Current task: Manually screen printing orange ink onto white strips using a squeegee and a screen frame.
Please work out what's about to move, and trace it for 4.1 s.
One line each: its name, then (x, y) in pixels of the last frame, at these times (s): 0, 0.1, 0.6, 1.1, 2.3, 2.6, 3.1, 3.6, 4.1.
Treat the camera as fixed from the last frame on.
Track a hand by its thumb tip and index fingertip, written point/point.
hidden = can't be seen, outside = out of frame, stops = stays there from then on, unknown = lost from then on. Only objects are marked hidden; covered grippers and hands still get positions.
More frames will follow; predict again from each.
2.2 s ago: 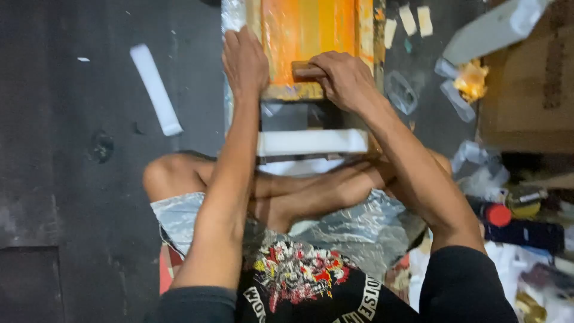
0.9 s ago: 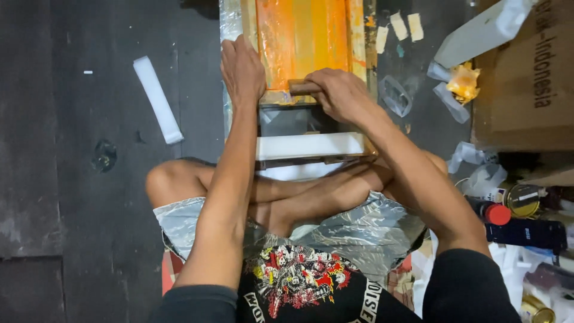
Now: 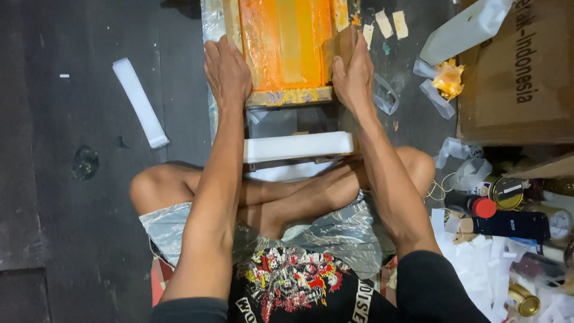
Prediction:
wooden screen frame with orange ink: (287, 36) (287, 36) (290, 31) (292, 26) outside outside (296, 5) (284, 13) (280, 21)
translucent white strip: hidden hidden hidden hidden (290, 51) (285, 60) (325, 115) (332, 108) (150, 72)
left hand: (234, 48)/(229, 40) (234, 49)/(228, 39) (240, 84)/(233, 73) (251, 94)/(229, 69) outside outside (253, 64)/(233, 44) (252, 105)/(231, 86) (152, 85)/(159, 81)
right hand: (339, 59)/(355, 28) (338, 60)/(355, 28) (345, 70)/(367, 55) (388, 79)/(384, 68) (295, 102)/(295, 91) (306, 107)/(303, 101) (376, 97)/(370, 112) (378, 86)/(366, 106) (200, 127)/(215, 112)

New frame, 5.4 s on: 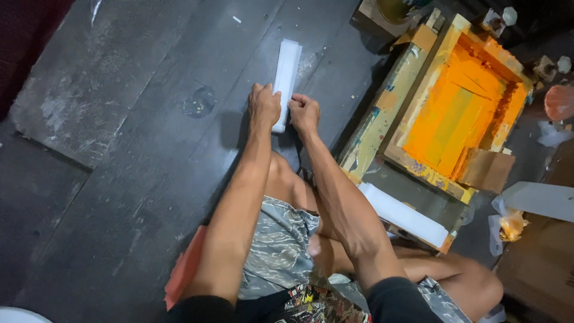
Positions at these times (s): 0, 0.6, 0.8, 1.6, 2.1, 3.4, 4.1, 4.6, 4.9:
wooden screen frame with orange ink: (457, 109) (457, 109) (457, 109) (457, 109) (457, 109) (457, 109) (481, 103) (533, 97) (536, 96)
translucent white strip: hidden hidden hidden (399, 205) (407, 209) (479, 201) (435, 226) (444, 151) (445, 146)
left hand: (278, 93)/(270, 89) (280, 92)/(272, 88) (287, 89)/(281, 80) (377, 198)/(381, 182) (399, 194)/(391, 193) (406, 206)/(411, 200) (445, 147)/(435, 118) (555, 101)/(517, 75) (563, 103)/(519, 79)
right hand: (292, 103)/(292, 98) (294, 102)/(293, 95) (312, 96)/(310, 88) (411, 209)/(415, 203) (414, 209)/(416, 203) (459, 204)/(456, 196) (435, 223)/(435, 237) (412, 184)/(418, 171) (410, 180)/(417, 168)

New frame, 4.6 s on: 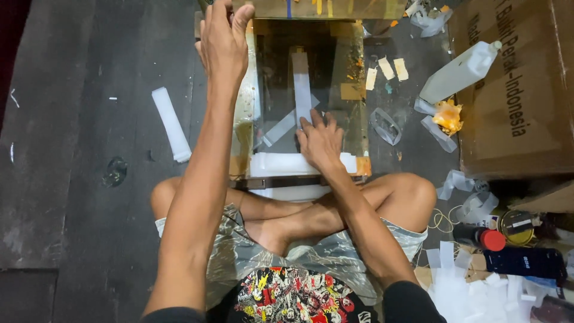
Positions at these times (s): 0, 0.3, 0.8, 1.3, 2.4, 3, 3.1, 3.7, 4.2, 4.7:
wooden screen frame with orange ink: (318, 8) (317, 6) (319, 8) (318, 8) hidden hidden hidden (305, 39) (304, 58) (301, 63)
translucent white strip: (302, 92) (301, 87) (302, 79) (300, 78) (301, 76) (301, 75) (301, 76) (303, 101) hidden hidden
left hand: (251, 10)/(237, 10) (252, 8)/(237, 12) (251, 3)/(245, 2) (247, 3)/(244, 6) (242, 1)/(237, 10) (241, 3)/(236, 11) (241, 3)/(238, 13) (258, 85)/(243, 75) (263, 123)/(254, 112) (264, 79)/(254, 80)
right hand: (299, 133)/(302, 120) (296, 131)/(301, 118) (294, 124)/(301, 110) (295, 127)/(300, 112) (297, 127)/(301, 111) (297, 128)/(301, 111) (297, 128)/(301, 111) (321, 137)/(319, 132) (330, 133)/(324, 131) (340, 103)/(353, 101)

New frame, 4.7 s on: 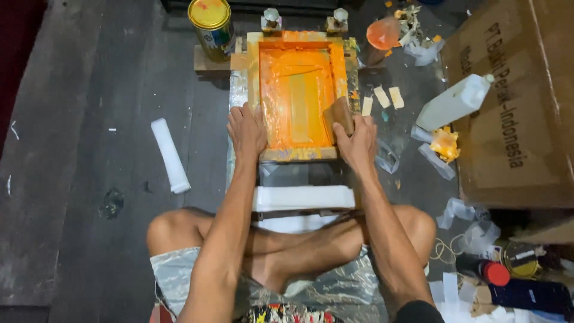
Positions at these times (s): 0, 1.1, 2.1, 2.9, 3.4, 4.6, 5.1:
wooden squeegee: (339, 118) (295, 127) (293, 123) (294, 110) (291, 125) (288, 111) (288, 94)
left hand: (259, 105)/(249, 106) (251, 93)/(245, 89) (250, 87)/(247, 86) (257, 112)/(251, 114) (250, 99)/(246, 97) (248, 100)/(244, 102) (249, 103)/(247, 105)
right hand: (334, 127)/(347, 124) (310, 134)/(299, 121) (308, 128)/(297, 121) (304, 111)/(293, 111) (309, 136)/(298, 120) (303, 113)/(290, 110) (297, 96)/(285, 92)

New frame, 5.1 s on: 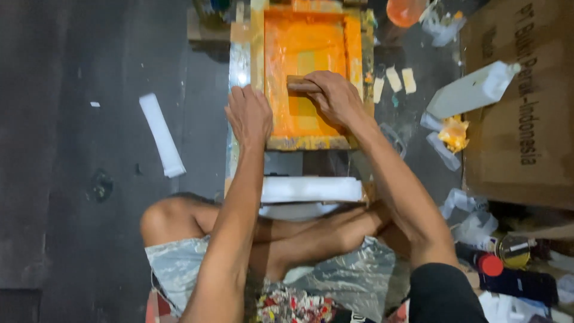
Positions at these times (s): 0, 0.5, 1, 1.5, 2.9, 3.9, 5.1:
wooden squeegee: (307, 84) (303, 116) (306, 72) (301, 119) (306, 99) (298, 116) (301, 116)
left hand: (258, 89)/(254, 91) (256, 80)/(250, 77) (258, 100)/(253, 98) (254, 76)/(249, 75) (254, 93)/(253, 96) (254, 77)/(244, 74) (256, 81)/(245, 78)
right hand: (313, 86)/(301, 80) (316, 126)/(307, 114) (313, 81)/(306, 70) (310, 120)/(302, 118) (322, 111)/(310, 92) (312, 124)/(303, 110) (319, 118)/(305, 102)

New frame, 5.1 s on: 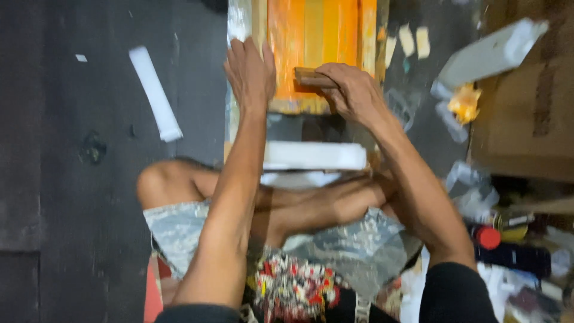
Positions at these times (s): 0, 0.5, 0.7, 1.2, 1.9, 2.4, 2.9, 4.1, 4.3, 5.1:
wooden screen frame with orange ink: (314, 38) (314, 38) (314, 38) (314, 38) (327, 43) (339, 53) (356, 12) (361, 7) (364, 15) (326, 46)
wooden squeegee: (317, 78) (322, 40) (315, 79) (369, 62) (387, 83) stops
translucent white strip: hidden hidden hidden hidden hidden (316, 112) (316, 112) (310, 72) (297, 94) (361, 136)
left hand: (265, 46)/(254, 42) (273, 60)/(259, 58) (267, 52)/(257, 50) (265, 49)/(254, 48) (268, 91)/(251, 83) (273, 96)/(255, 74) (276, 2)/outside outside outside/(249, 1) (267, 103)/(255, 94)
right hand: (332, 88)/(318, 70) (322, 51)/(312, 45) (318, 91)/(317, 77) (363, 75)/(373, 62) (366, 101)/(377, 94) (410, 100)/(404, 90) (322, 133)/(320, 125) (309, 118)/(305, 113) (334, 125)/(327, 115) (418, 121)/(418, 127)

